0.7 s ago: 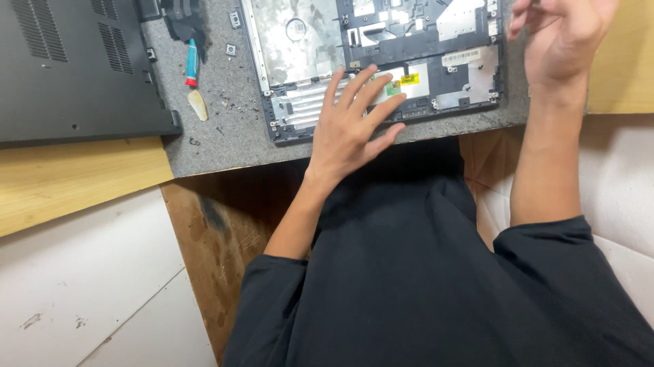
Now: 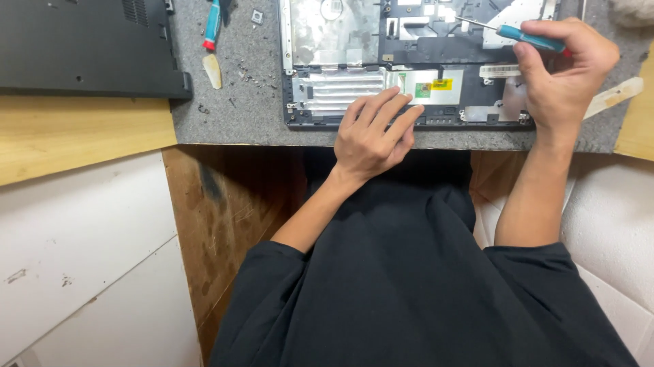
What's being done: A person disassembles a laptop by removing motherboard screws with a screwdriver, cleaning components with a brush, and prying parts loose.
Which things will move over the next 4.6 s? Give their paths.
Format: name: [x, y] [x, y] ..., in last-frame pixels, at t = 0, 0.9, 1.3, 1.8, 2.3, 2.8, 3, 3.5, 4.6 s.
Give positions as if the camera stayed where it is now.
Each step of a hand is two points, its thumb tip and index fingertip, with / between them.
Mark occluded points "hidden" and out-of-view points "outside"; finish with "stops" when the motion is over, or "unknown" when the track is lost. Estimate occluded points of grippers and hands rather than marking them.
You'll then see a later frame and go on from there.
small teal screwdriver with red cap: [514, 34] [342, 60] [338, 66] [331, 57] [338, 70] [337, 57] [338, 64] [336, 71] [328, 57]
left hand: [407, 119]/[419, 107] [403, 142]/[409, 137] [315, 91]/[319, 71] [314, 87]/[321, 75] [315, 88]/[321, 76] [312, 100]/[326, 81] [312, 100]/[324, 82] [308, 99]/[321, 86] [305, 122]/[320, 105]
right hand: [519, 35]/[525, 24] [347, 65]/[334, 51] [340, 79]/[336, 57] [338, 71]/[333, 50] [341, 84]/[336, 63] [340, 61]/[351, 64] [339, 70]/[340, 60] [337, 82]/[335, 64] [330, 69]/[326, 48]

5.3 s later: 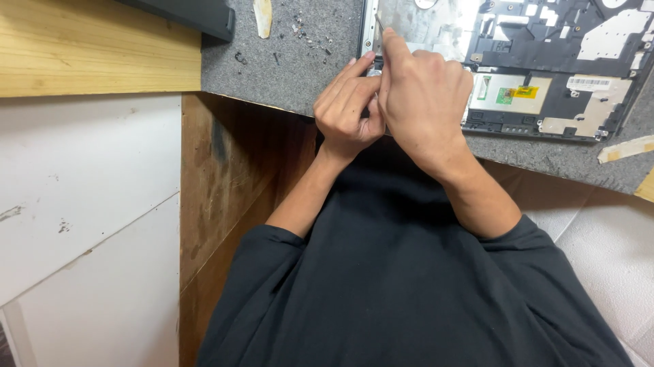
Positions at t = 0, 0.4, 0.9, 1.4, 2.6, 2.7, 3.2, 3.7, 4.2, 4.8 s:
small teal screwdriver with red cap: [390, 41] [395, 35] [399, 39] [397, 34] [394, 36] [394, 38] [393, 34] [395, 30] [397, 29] [398, 21]
right hand: [391, 54]/[390, 34] [395, 50]/[397, 26] [397, 44]/[403, 38] [396, 48]/[400, 22] [399, 64]/[397, 24] [398, 64]/[395, 25] [398, 65]/[395, 21] [397, 49]/[398, 17] [400, 50]/[399, 14] [400, 41]/[402, 8]

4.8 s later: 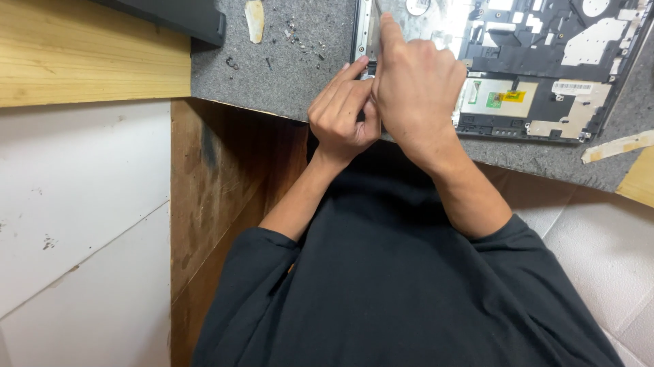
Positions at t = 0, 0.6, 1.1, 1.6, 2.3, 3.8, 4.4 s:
small teal screwdriver with red cap: [388, 28] [387, 31] [385, 37] [385, 38] [384, 35] [387, 60] [384, 66]
left hand: [364, 93]/[376, 88] [363, 95]/[375, 88] [360, 90]/[374, 88] [359, 94]/[374, 92] [358, 90]/[373, 88] [373, 110]/[380, 91] [369, 107]/[376, 96]
right hand: [392, 47]/[393, 14] [387, 48]/[389, 20] [391, 59]/[387, 24] [387, 72]/[388, 25] [388, 63]/[389, 18] [387, 89]/[387, 48] [382, 98]/[383, 54]

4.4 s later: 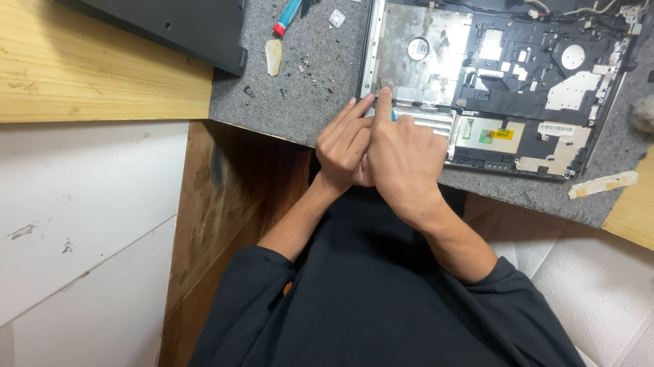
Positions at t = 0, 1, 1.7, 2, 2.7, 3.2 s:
small teal screwdriver with red cap: [387, 103] [390, 107] [387, 115] [388, 112] [389, 119] [392, 130]
left hand: [374, 139]/[380, 130] [377, 151]/[373, 142] [358, 147]/[372, 149] [358, 147]/[370, 147] [362, 159]/[373, 150] [366, 153]/[372, 149]
right hand: [385, 131]/[387, 93] [385, 124]/[389, 100] [383, 142]/[390, 104] [382, 145]/[389, 99] [378, 155]/[388, 107] [390, 153]/[392, 119]

